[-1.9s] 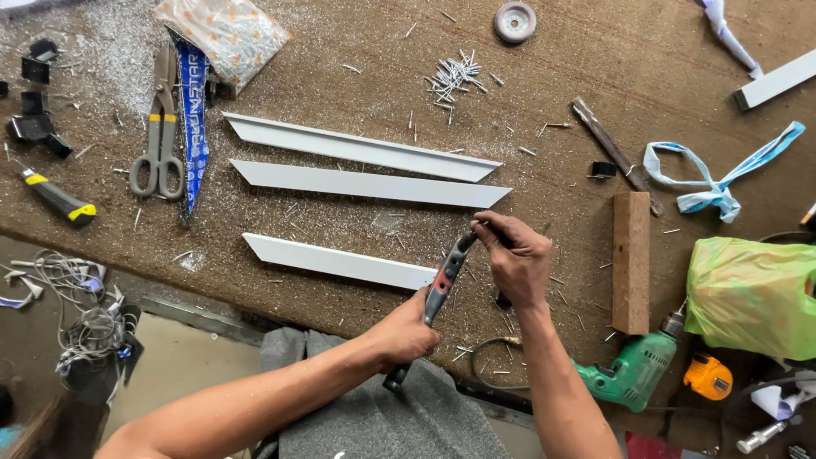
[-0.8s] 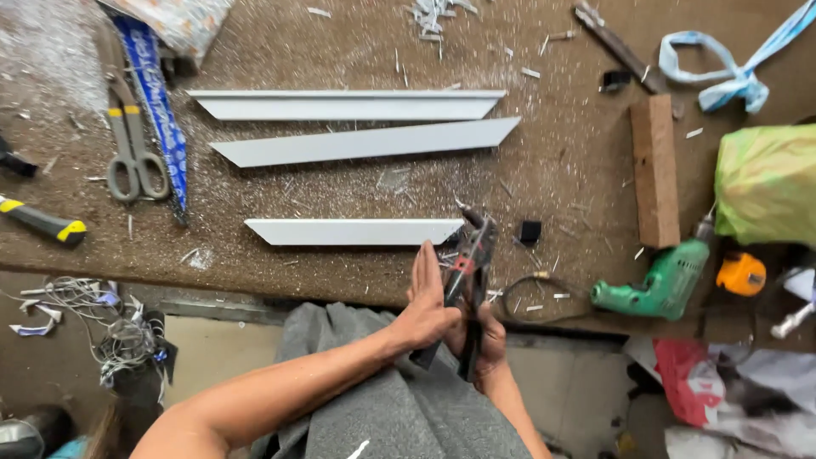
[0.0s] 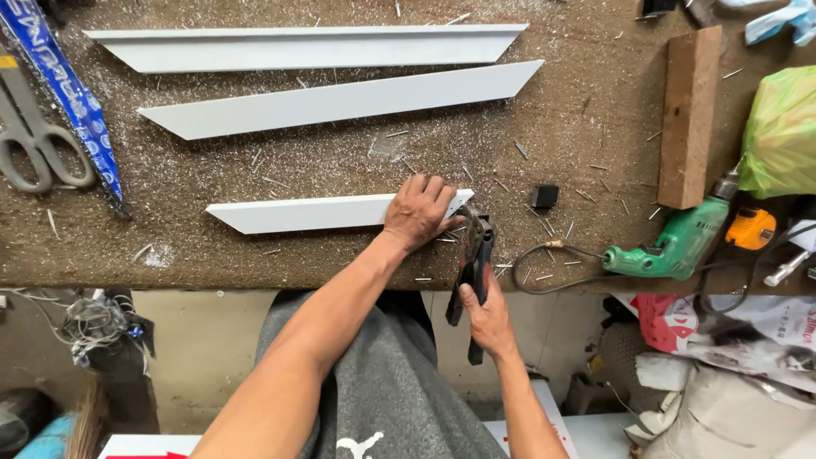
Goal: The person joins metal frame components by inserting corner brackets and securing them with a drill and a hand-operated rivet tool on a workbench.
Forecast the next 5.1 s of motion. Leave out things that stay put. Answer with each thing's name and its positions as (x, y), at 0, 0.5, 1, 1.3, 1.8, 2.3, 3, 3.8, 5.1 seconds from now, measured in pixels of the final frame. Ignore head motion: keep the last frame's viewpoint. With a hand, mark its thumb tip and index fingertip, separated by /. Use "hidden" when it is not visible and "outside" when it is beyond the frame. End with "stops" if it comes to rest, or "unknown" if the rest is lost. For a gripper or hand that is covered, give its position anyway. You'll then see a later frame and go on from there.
hand rivet tool with black and red handles: (476, 274) (471, 266) (472, 268) (472, 264) (476, 264) (471, 259) (503, 228) (414, 163) (486, 277)
silver blind rivet: hidden hidden hidden hidden hidden hidden hidden (432, 49) (481, 175)
left hand: (461, 218)/(445, 197) (461, 217)/(446, 198) (464, 215)/(447, 197) (464, 215)/(448, 196) (466, 214)/(450, 197) (461, 217)/(450, 196) (492, 279)/(495, 248) (447, 214)/(429, 210) (460, 280)/(445, 300)
right hand: (463, 284)/(467, 264) (455, 275)/(461, 270) (456, 305)/(483, 273) (452, 294)/(458, 267) (470, 321)/(486, 269) (444, 261)/(461, 270) (504, 243)/(507, 250) (445, 53)/(432, 48) (510, 275)/(494, 278)

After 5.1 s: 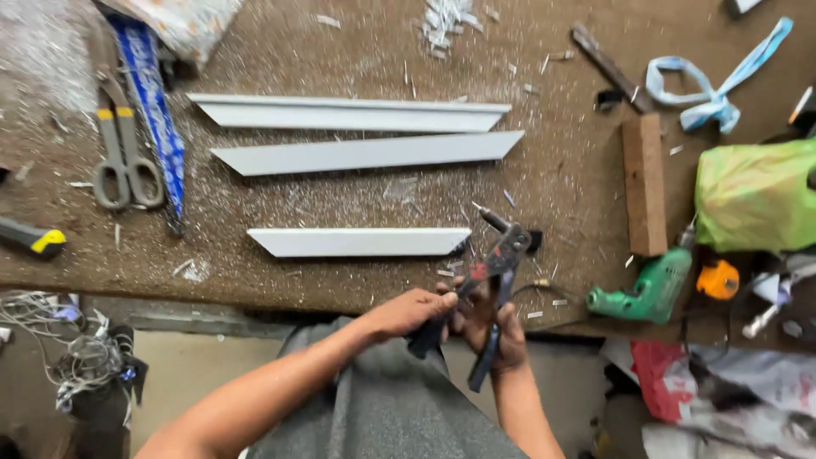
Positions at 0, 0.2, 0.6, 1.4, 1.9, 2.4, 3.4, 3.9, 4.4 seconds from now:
hand rivet tool with black and red handles: (482, 291) (464, 312) (452, 290) (450, 269) (450, 276) (445, 270) (456, 277) (462, 273) (460, 280)
silver blind rivet: (478, 207) (462, 250) hidden hidden hidden hidden hidden hidden hidden
left hand: (460, 293)/(447, 315) (441, 274)/(435, 239) (465, 253)/(446, 236) (456, 252)/(447, 238) (459, 247)/(447, 239) (451, 255)/(446, 237) (458, 240)/(449, 235) (452, 249)/(449, 235) (457, 251)/(449, 236)
right hand: (501, 287)/(489, 290) (473, 312)/(472, 295) (463, 301)/(459, 301) (442, 297)/(461, 298) (460, 338)/(468, 301) (459, 339)/(461, 292) (460, 333)/(463, 303) (469, 352)/(493, 307) (441, 317)/(460, 307)

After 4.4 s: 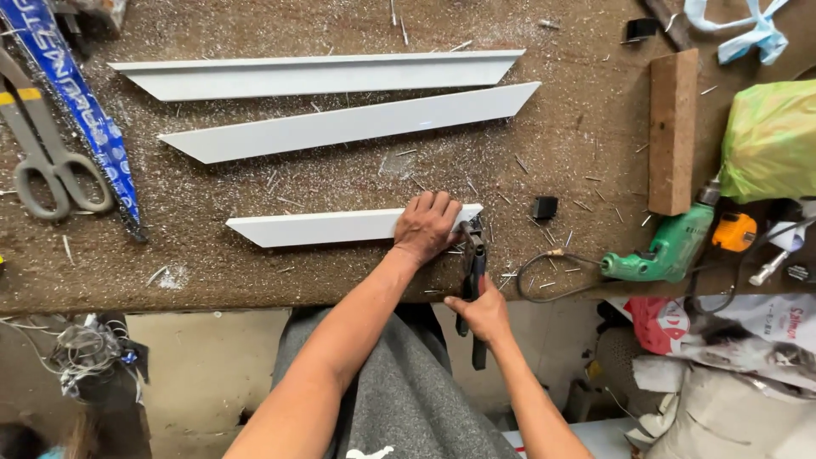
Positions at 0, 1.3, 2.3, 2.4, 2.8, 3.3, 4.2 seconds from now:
hand rivet tool with black and red handles: (474, 283) outside stops
short white mitred frame profile: (353, 226) (303, 253) (440, 227) (456, 226) (467, 227) (464, 251) (463, 272)
black corner bracket: (544, 208) (545, 217) (610, 191) (625, 188) (651, 197) (677, 194) (637, 208)
left hand: (460, 226)/(451, 212) (272, 232)/(252, 270) (510, 234)/(506, 212) (525, 242)/(516, 222) (540, 232)/(558, 210) (555, 229)/(563, 217) (571, 265)/(571, 239)
right hand: (447, 300)/(466, 285) (528, 237)/(536, 207) (612, 203)/(611, 161) (625, 201)/(627, 159) (659, 207)/(668, 157) (699, 200)/(673, 175) (651, 212)/(651, 187)

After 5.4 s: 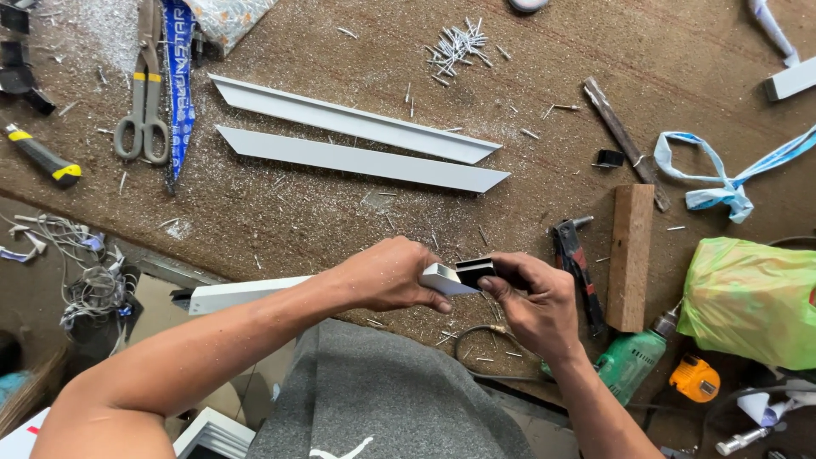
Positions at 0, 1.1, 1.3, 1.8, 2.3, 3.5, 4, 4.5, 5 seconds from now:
short white mitred frame profile: (338, 286) (351, 282) (350, 285) (353, 283) (354, 286) (325, 274) (310, 246) (324, 227) (326, 224)
black corner bracket: (476, 272) (491, 262) (493, 260) (508, 262) (493, 264) (464, 267) (420, 260) (414, 246) (421, 243)
left hand: (448, 315)/(441, 292) (464, 308)/(460, 285) (466, 310)/(460, 287) (468, 310)/(461, 286) (471, 307)/(459, 286) (472, 294)/(448, 270) (406, 289)/(406, 246) (406, 262)/(412, 230) (413, 258)/(411, 234)
right hand: (479, 275)/(483, 262) (493, 271)/(504, 243) (502, 265)/(511, 242) (517, 268)/(530, 254) (506, 275)/(514, 262) (469, 280)/(462, 260) (483, 278)/(485, 258) (454, 280)/(455, 266) (420, 250)/(418, 240)

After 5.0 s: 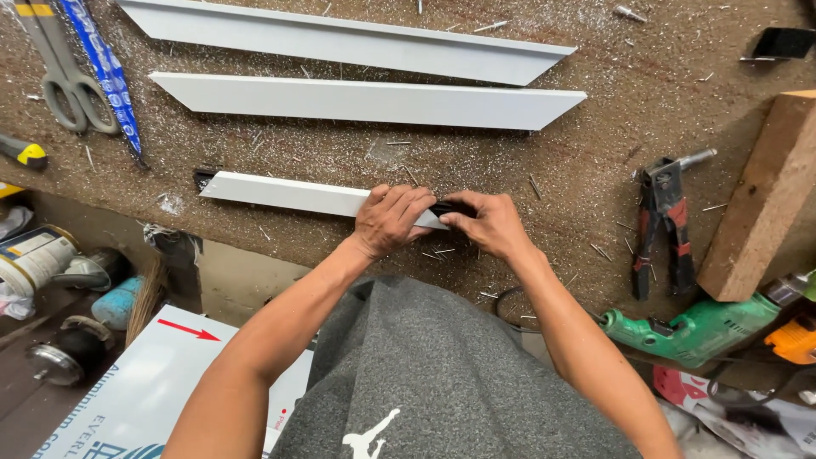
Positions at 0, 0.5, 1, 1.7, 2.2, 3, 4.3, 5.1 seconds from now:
short white mitred frame profile: (324, 200) (324, 198) (317, 197) (318, 200) (303, 196) (289, 195) (281, 188) (276, 186)
black corner bracket: (446, 209) (449, 209) (440, 209) (440, 208) (436, 206) (434, 207) (430, 203) (425, 202)
green electric drill: (701, 329) (701, 329) (701, 329) (722, 343) (642, 336) (456, 321) (453, 304) (428, 289)
left hand: (438, 230)/(434, 196) (437, 228)/(437, 198) (429, 223)/(435, 193) (430, 227)/(433, 191) (433, 223)/(435, 189) (427, 220)/(431, 192) (419, 200)/(432, 191) (421, 202)/(429, 193)
right hand: (445, 220)/(443, 204) (446, 217)/(441, 205) (586, 271)/(620, 264) (712, 377)/(689, 339) unknown

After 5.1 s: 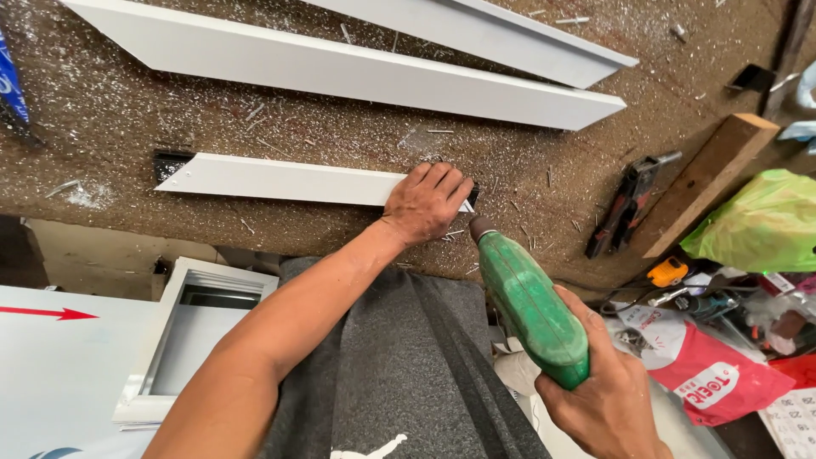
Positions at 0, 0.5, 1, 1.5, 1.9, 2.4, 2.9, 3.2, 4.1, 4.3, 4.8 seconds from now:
hand rivet tool with black and red handles: (624, 204) (624, 204) (624, 204) (624, 204) (624, 204) (624, 204) (624, 204) (622, 191) (501, 244) (504, 258) (510, 304)
short white mitred frame profile: (312, 184) (312, 186) (311, 183) (310, 184) (312, 182) (319, 181) (325, 184) (332, 189) stops
green electric drill: (530, 306) (543, 318) (535, 306) (531, 305) (525, 303) (536, 327) (602, 233) (586, 222) stops
silver blind rivet: hidden hidden hidden hidden hidden (683, 38) (683, 38) (683, 38) (685, 31) (684, 50) (626, 308)
left hand: (458, 191)/(465, 180) (450, 194)/(465, 180) (453, 190)/(465, 180) (454, 188)/(465, 179) (451, 197)/(467, 178) (461, 206)/(469, 180) (451, 213)/(473, 186) (461, 266)/(476, 237) (516, 309)/(506, 299) (514, 326)/(506, 318) (511, 365)/(500, 361)
right hand: (549, 380)/(561, 291) (557, 391)/(578, 305) (553, 380)/(569, 295) (542, 374)/(563, 294) (537, 375)/(557, 288) (551, 372)/(543, 279) (574, 254)/(577, 225) (602, 228)/(636, 226) (683, 30)/(700, 2) (669, 50)/(673, 54) (623, 289)/(624, 276)

